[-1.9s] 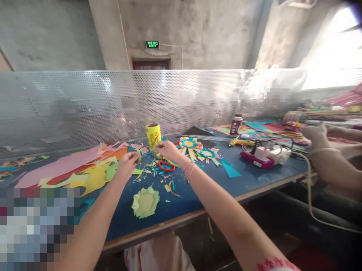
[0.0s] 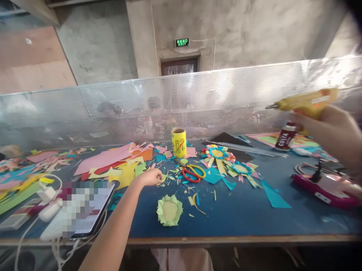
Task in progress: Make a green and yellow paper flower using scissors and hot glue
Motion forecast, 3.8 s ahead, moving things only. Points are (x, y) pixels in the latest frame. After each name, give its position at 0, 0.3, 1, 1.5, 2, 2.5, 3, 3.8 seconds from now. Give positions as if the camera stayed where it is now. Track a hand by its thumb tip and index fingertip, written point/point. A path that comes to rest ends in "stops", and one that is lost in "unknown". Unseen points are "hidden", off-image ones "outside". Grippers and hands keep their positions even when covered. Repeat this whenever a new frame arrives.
yellow hot glue gun: (308, 103) (249, 123) (224, 147) (220, 149) (222, 148) (222, 149) (220, 149) (219, 149)
folded green paper strip: hidden hidden hidden (159, 174) (157, 175) (156, 174) (156, 165) (163, 158)
folded green paper strip: (163, 178) (157, 186) (151, 190) stops
left hand: (161, 182)/(161, 183) (158, 188)/(158, 189) (153, 193)/(155, 191) (154, 182)/(158, 180) (149, 177)/(154, 173) (143, 166)/(146, 163) (158, 169)/(158, 168) (166, 157)/(162, 159)
right hand: (290, 116)/(292, 119) (236, 132)/(237, 133) (219, 152)/(224, 152) (217, 154)/(223, 154) (218, 152)/(224, 153) (218, 154)/(223, 154) stops

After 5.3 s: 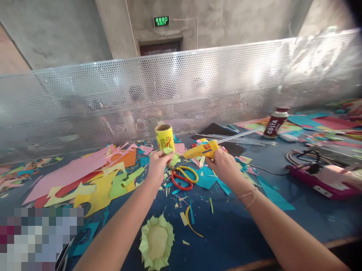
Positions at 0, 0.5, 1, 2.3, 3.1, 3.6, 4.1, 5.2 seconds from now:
yellow hot glue gun: (203, 151) (201, 151) (202, 151) (212, 165) (217, 167) stops
round light green paper flower: (157, 242) (157, 242) (157, 242) (157, 242) (157, 241) (158, 225) (163, 184) (164, 187)
folded green paper strip: (172, 157) (171, 156) (171, 156) (171, 156) (176, 173) (176, 170) (177, 168) (177, 172)
left hand: (175, 153)/(174, 153) (174, 152)/(172, 152) (174, 152)/(172, 153) (172, 155)/(171, 150) (161, 237)/(157, 215) (158, 214)/(152, 202) (157, 180)/(151, 181) (158, 183)/(153, 183)
right hand: (208, 156)/(211, 159) (208, 157)/(207, 153) (209, 156)/(209, 157) (212, 159)/(215, 158) (176, 169)/(178, 170) (178, 167)/(179, 166) (178, 165)/(182, 165) (172, 174)/(175, 173)

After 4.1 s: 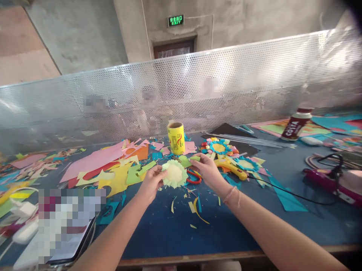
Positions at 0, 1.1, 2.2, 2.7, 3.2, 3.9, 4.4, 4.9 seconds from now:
round light green paper flower: (174, 174) (175, 177) (175, 177) (173, 173) (170, 171) (171, 173) (172, 173) (178, 184)
folded green paper strip: (188, 161) (187, 164) (186, 165) (183, 189) (181, 193) (180, 190) (181, 191) (193, 191)
left hand: (169, 170)/(164, 171) (170, 173)/(165, 174) (171, 174)/(165, 176) (160, 167)/(173, 171) (173, 178)/(171, 174) (173, 180)/(172, 175) (174, 183)/(175, 180) (146, 161)/(150, 164)
right hand: (189, 159)/(192, 160) (183, 166)/(186, 166) (178, 173)/(181, 167) (184, 191)/(173, 192) (181, 190)/(169, 190) (175, 180)/(176, 170) (174, 180)/(176, 170) (182, 182)/(180, 173)

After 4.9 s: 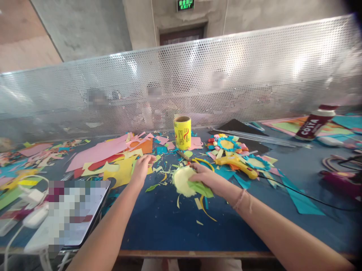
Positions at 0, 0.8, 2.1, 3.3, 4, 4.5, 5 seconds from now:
yellow hot glue gun: (235, 163) (235, 163) (235, 163) hidden hidden (227, 144) (213, 154)
round light green paper flower: (186, 181) (184, 195) stops
folded green paper strip: (201, 188) (198, 196) stops
folded green paper strip: (152, 187) (158, 170) (180, 174) (172, 170) (169, 166) (173, 167) (183, 175)
left hand: (151, 155)/(155, 158) (159, 171)/(158, 173) (181, 172)/(177, 171) (173, 166)/(168, 168) (171, 165)/(168, 164) (172, 168)/(172, 167) (176, 181)/(184, 176)
right hand: (189, 179)/(187, 169) (223, 161)/(226, 161) (181, 174)/(183, 177) unknown

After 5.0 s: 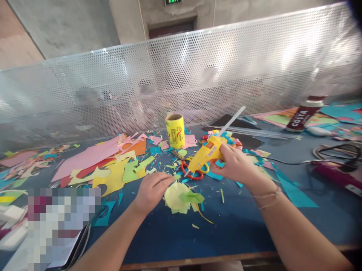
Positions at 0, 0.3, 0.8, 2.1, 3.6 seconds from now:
yellow hot glue gun: (206, 154) (202, 157) (200, 158) (205, 152) (200, 156)

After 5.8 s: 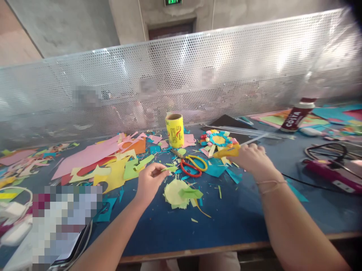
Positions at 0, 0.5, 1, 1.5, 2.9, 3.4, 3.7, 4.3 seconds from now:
yellow hot glue gun: (231, 151) (232, 159) (232, 159) (232, 159) hidden hidden hidden hidden
round light green paper flower: (178, 193) (178, 193) (178, 193) (178, 193) (184, 206) (176, 182) (169, 172) (169, 172)
folded green paper strip: (192, 193) (192, 193) (192, 193) (192, 193) (199, 209) (186, 173) (170, 155) (171, 156)
folded green paper strip: (171, 169) (176, 172) (174, 182) hidden (182, 156) (185, 153) (183, 153) (179, 156)
left hand: (169, 171)/(166, 172) (172, 175)/(173, 178) (176, 186)/(176, 187) (180, 194)/(182, 192) (181, 234)/(189, 190) (172, 179)/(176, 184) (166, 167)/(168, 165) (168, 168)/(167, 167)
right hand: (228, 153)/(236, 150) (177, 166)/(174, 166) (182, 191)/(173, 184) (184, 198)/(179, 193) (185, 158)/(187, 156) (190, 151)/(191, 149) (191, 147)/(194, 147) (179, 158)/(184, 158)

